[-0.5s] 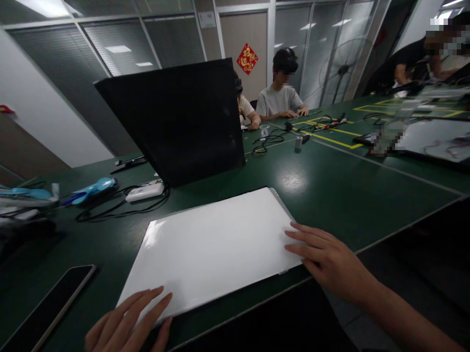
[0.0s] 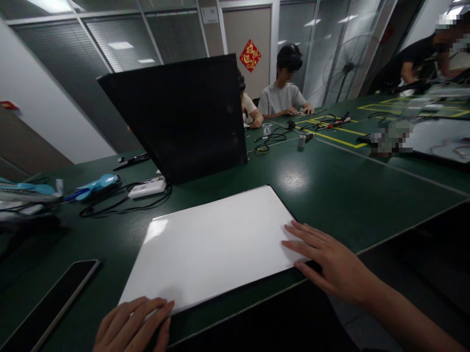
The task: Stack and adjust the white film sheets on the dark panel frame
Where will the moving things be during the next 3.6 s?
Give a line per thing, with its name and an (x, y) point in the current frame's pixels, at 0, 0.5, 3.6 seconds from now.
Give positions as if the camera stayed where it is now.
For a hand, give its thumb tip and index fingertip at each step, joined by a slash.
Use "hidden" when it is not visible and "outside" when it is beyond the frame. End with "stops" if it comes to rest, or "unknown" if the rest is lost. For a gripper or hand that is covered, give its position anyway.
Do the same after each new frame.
dark panel frame: (217, 248) (217, 248) (313, 202)
opaque white film sheet: (217, 245) (217, 245) (311, 190)
glossy translucent film sheet: (217, 244) (217, 244) (315, 186)

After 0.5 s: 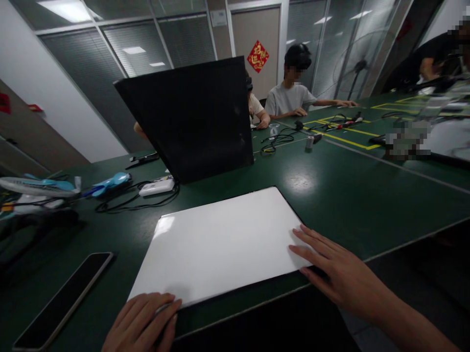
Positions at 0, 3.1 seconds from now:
dark panel frame: (222, 246) (319, 204)
opaque white film sheet: (222, 243) (318, 192)
glossy translucent film sheet: (222, 242) (322, 188)
left hand: (167, 313)/(180, 304) (281, 176)/(272, 173)

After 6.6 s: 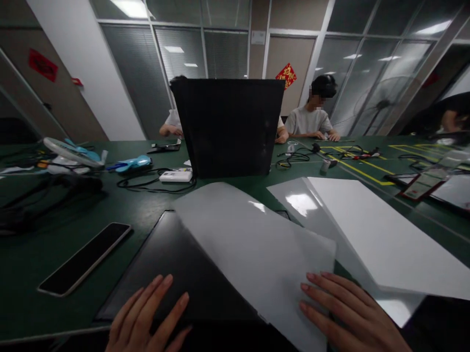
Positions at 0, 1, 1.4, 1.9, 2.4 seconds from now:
glossy translucent film sheet: (357, 240) (357, 236) (363, 245) (381, 261) hidden
frosted gray film sheet: (253, 254) (224, 254) stops
left hand: (171, 318)/(185, 297) (181, 307)/(194, 271) (206, 307)/(221, 274) (218, 299)/(236, 275) (214, 295)/(229, 275)
right hand: (325, 327)/(301, 313) (355, 310)/(359, 261) (417, 326)/(393, 287) (444, 338)/(409, 308) unknown

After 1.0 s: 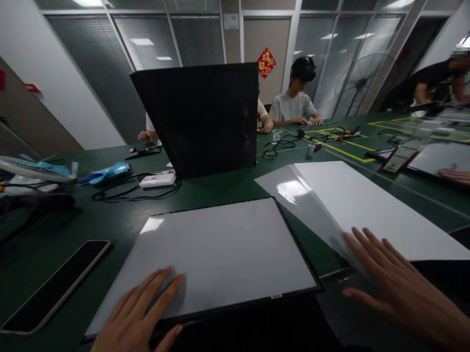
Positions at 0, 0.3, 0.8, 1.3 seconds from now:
glossy translucent film sheet: (342, 217) (348, 224) (365, 237) hidden
left hand: (170, 319)/(179, 280) (196, 315)/(208, 279) (208, 305)/(224, 277) (201, 303)/(211, 282)
right hand: (345, 289)/(345, 241) (400, 293)/(378, 261) (425, 300)/(393, 278) unknown

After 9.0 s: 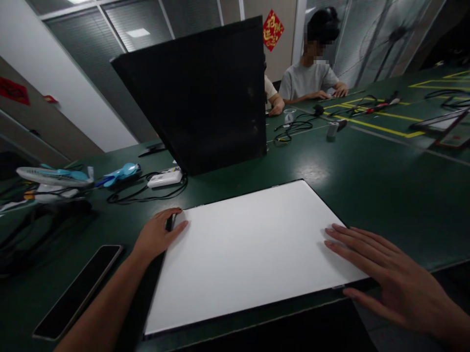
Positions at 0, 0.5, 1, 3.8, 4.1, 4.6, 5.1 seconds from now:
dark panel frame: (248, 251) (248, 251) (248, 251) (334, 270) (326, 268) (327, 277) (317, 289)
opaque white film sheet: (248, 248) (248, 248) (248, 248) (338, 261) (332, 253) (337, 252) (395, 232)
glossy translucent film sheet: (248, 248) (246, 253) (253, 245) (369, 274) (348, 241) (367, 205) (433, 200)
left hand: (186, 221)/(181, 212) (185, 221)/(184, 211) (185, 223)/(183, 211) (274, 252)/(246, 231) (271, 250)/(245, 233) (275, 256)/(246, 234) (270, 257)/(246, 238)
right hand: (343, 282)/(329, 245) (345, 281)/(329, 248) (361, 291)/(357, 264) outside/(425, 330) (370, 344)/(330, 278) (356, 332)/(320, 258) (329, 246)/(320, 215)

